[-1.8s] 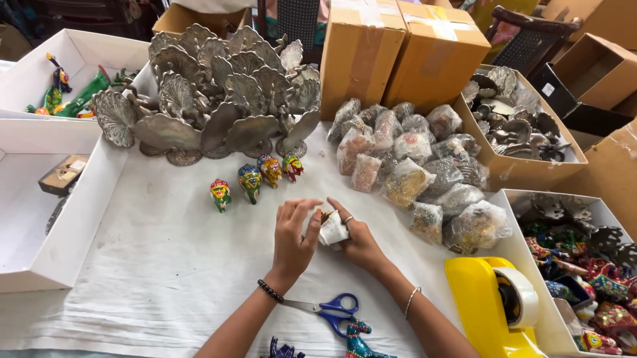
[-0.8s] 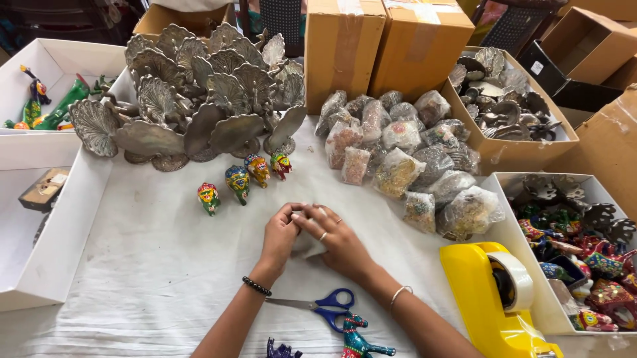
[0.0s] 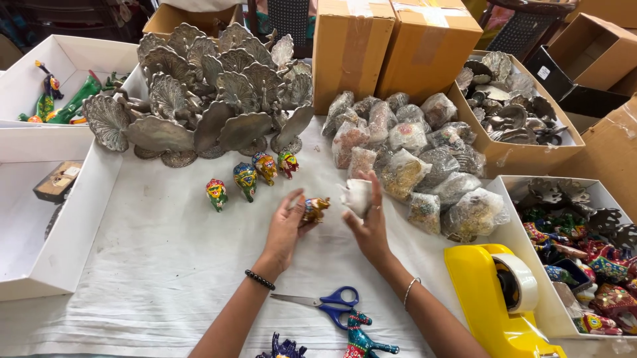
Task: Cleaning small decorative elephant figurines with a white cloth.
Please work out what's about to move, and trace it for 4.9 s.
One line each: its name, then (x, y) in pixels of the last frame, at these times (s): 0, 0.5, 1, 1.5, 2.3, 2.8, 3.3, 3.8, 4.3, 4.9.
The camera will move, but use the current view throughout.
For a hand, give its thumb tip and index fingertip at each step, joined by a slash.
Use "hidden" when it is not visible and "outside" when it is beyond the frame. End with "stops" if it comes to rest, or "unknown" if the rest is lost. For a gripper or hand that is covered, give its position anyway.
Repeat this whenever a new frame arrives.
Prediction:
small gold painted elephant figurine: (315, 210) (335, 207) (313, 209) (329, 212) (326, 214) (324, 215) (323, 212) (325, 212) (322, 221) (320, 233)
white cleaning cloth: (356, 197) (343, 201) (344, 209) (341, 205) (327, 215) (337, 216) (334, 221) (358, 215) (336, 238) (331, 226)
left hand: (301, 200)/(305, 196) (324, 217)/(329, 203) (304, 203)/(313, 199) (318, 215)/(326, 205) (314, 211)/(316, 199) (312, 210)/(316, 204) (313, 207)/(314, 213) (313, 206)/(319, 204) (329, 228)/(336, 220) (337, 244)/(341, 234)
right hand: (340, 212)/(353, 182) (331, 218)/(337, 204) (342, 212)/(340, 203) (327, 221)/(336, 195) (317, 243)/(315, 203) (325, 226)/(333, 195) (329, 229)/(327, 194) (359, 209)/(356, 183) (342, 232)/(337, 193) (337, 217)/(336, 189)

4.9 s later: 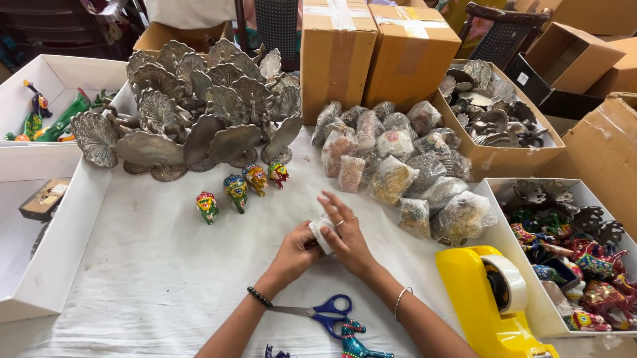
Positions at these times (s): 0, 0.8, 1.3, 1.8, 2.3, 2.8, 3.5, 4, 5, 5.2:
white cleaning cloth: (321, 234) (321, 257) (323, 261) (336, 270) (333, 264) (335, 265) (335, 265) (334, 266) (330, 266) (338, 255)
left hand: (328, 252)/(332, 241) (328, 245)/(332, 227) (328, 247)/(332, 229) (332, 248)/(334, 236) (327, 250)/(331, 235) (324, 250)/(330, 236) (322, 253)/(327, 239) (322, 252)/(328, 238) (324, 243)/(327, 230) (330, 251)/(335, 235)
right hand: (326, 224)/(325, 196) (335, 235)/(337, 198) (332, 240)/(332, 203) (331, 235)/(329, 201) (331, 228)/(329, 197) (327, 228)/(316, 209) (326, 230)/(313, 219) (326, 230)/(312, 220) (324, 233)/(312, 207) (341, 217)/(330, 194)

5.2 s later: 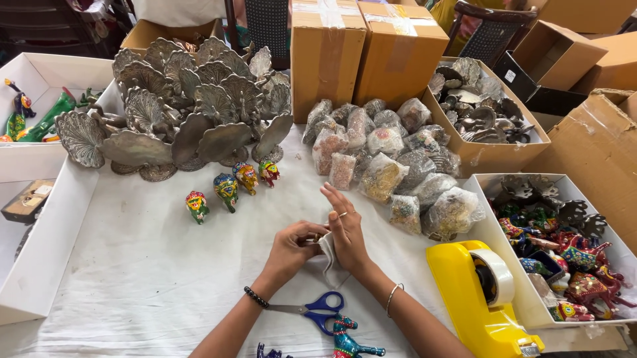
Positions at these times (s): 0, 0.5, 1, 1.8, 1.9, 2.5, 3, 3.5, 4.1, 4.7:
small gold painted elephant figurine: (312, 238) (316, 233) (291, 204) (314, 219) (313, 221) (308, 228) (304, 220) (304, 215) (303, 214) (295, 200)
white cleaning cloth: (328, 252) (330, 255) (331, 252) (326, 225) (323, 246) (321, 239) (318, 242) (317, 241) (315, 240) (333, 219)
left hand: (321, 248)/(326, 232) (318, 240)/(322, 223) (282, 211)/(283, 200) (312, 228)/(312, 215) (316, 237)/(318, 222) (316, 238)/(319, 218) (310, 232)/(310, 211) (308, 226)/(307, 206) (306, 225)/(308, 207) (291, 209)/(289, 198)
right hand: (331, 213)/(320, 191) (328, 212)/(312, 212) (319, 217)/(325, 212) (340, 207)/(341, 206) (327, 213)/(325, 206) (335, 204)/(318, 220) (328, 205)/(320, 223) (323, 204)/(315, 214) (323, 204)/(314, 211) (355, 194)/(349, 181)

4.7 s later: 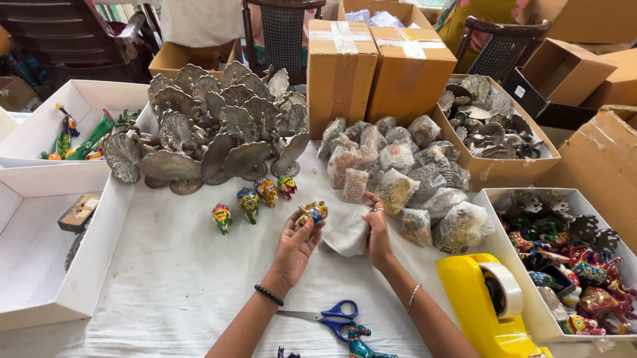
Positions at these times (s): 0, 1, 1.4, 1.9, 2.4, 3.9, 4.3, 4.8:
white cleaning cloth: (347, 232) (328, 253) (333, 243) (333, 243) (332, 244) (331, 240) (330, 241) (337, 239)
left hand: (309, 222)/(306, 212) (334, 256)/(336, 244) (331, 248)/(335, 234) (331, 246)/(335, 234) (331, 246)/(335, 233) (326, 239)/(327, 227) (331, 249)/(334, 239) (335, 253)/(337, 243)
right hand: (368, 209)/(363, 196) (329, 240)/(323, 224) (339, 225)/(329, 224) (339, 225)/(331, 227) (339, 224)/(331, 227) (335, 225)/(330, 219) (334, 225)/(328, 224) (338, 222)/(333, 214)

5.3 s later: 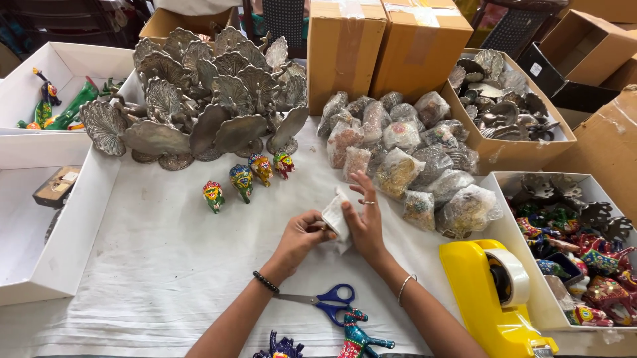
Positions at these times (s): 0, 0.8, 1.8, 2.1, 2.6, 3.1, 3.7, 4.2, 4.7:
small gold painted elephant figurine: (324, 228) (327, 223) (328, 227) (327, 226) (323, 216) (325, 217) (317, 219) (311, 229) (323, 231)
white cleaning cloth: (337, 218) (342, 221) (341, 225) (341, 226) (338, 229) (333, 237) (342, 226) (316, 224) (345, 203)
left hand: (332, 235)/(331, 226) (331, 231)/(332, 218) (332, 233)/(334, 222) (332, 233)/(333, 223) (329, 227)/(332, 213) (327, 227)/(324, 211) (317, 211)/(307, 199) (324, 233)/(316, 206) (322, 218)/(308, 229)
right hand: (342, 203)/(356, 173) (341, 204)/(339, 191) (331, 211)/(336, 188) (330, 211)/(335, 188) (333, 209)/(339, 186) (331, 207)/(330, 205) (351, 196)/(349, 197) (327, 216)/(315, 213) (343, 198)/(339, 190)

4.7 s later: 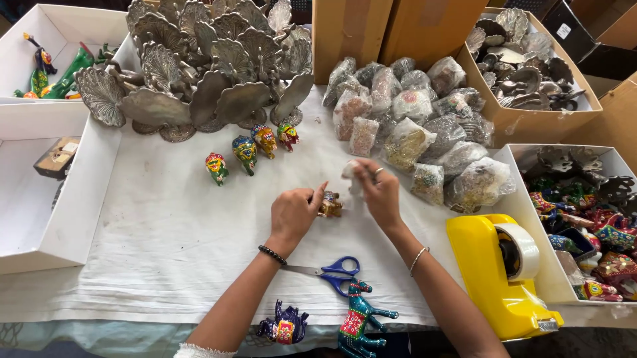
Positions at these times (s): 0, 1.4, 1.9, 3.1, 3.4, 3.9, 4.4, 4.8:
small gold painted elephant figurine: (329, 205) (336, 189) (342, 200) (325, 180) (330, 188) (338, 201) (328, 198) (336, 197)
white cleaning cloth: (353, 177) (336, 183) (350, 178) (353, 183) (325, 195) (357, 186) (337, 190) (352, 185)
left hand: (329, 192)/(314, 203) (331, 193)/(326, 208) (349, 222)/(343, 179) (325, 183)/(323, 178) (317, 187)/(318, 211) (348, 212)/(340, 183) (319, 185)/(324, 212) (343, 207)/(335, 176)
right hand: (352, 172)/(347, 163) (331, 197)/(337, 179) (351, 174)/(344, 193) (348, 179)/(347, 184) (324, 210)/(319, 181) (344, 178)/(346, 193) (323, 209)/(331, 182) (342, 183)/(345, 197)

